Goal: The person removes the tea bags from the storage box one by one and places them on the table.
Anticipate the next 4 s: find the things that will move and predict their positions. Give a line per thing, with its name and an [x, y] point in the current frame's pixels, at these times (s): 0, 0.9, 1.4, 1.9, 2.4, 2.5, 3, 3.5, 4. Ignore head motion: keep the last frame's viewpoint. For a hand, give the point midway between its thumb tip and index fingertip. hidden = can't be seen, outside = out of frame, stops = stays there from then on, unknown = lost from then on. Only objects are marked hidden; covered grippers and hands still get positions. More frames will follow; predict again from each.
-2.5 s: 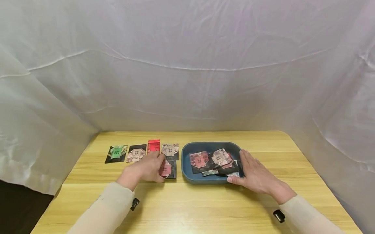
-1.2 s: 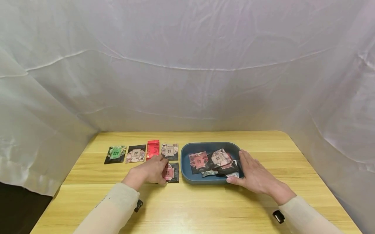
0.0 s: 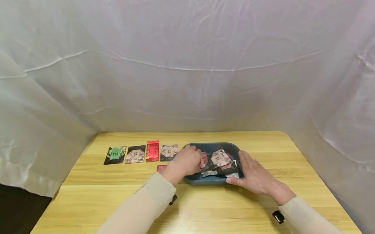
pink and black tea bag: [204, 161] [204, 161] [205, 161] [205, 161] [205, 160] [206, 160] [205, 161] [204, 159] [193, 153]
left hand: [200, 162] [201, 167] [201, 166] [202, 165] [203, 163] [203, 162] [202, 164] [202, 162] [191, 157]

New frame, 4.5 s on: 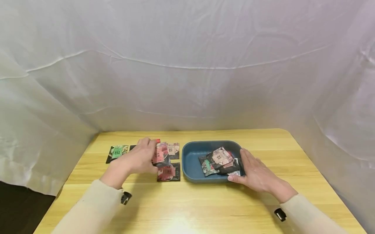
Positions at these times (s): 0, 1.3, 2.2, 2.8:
pink and black tea bag: hidden [149, 172] [150, 173] [152, 180]

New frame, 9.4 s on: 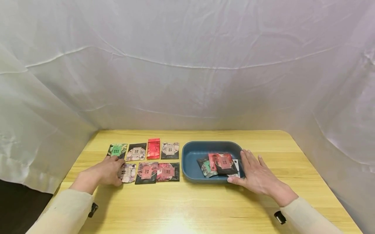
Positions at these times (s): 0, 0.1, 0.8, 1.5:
left hand: [123, 172] [124, 172] [128, 165] [197, 151]

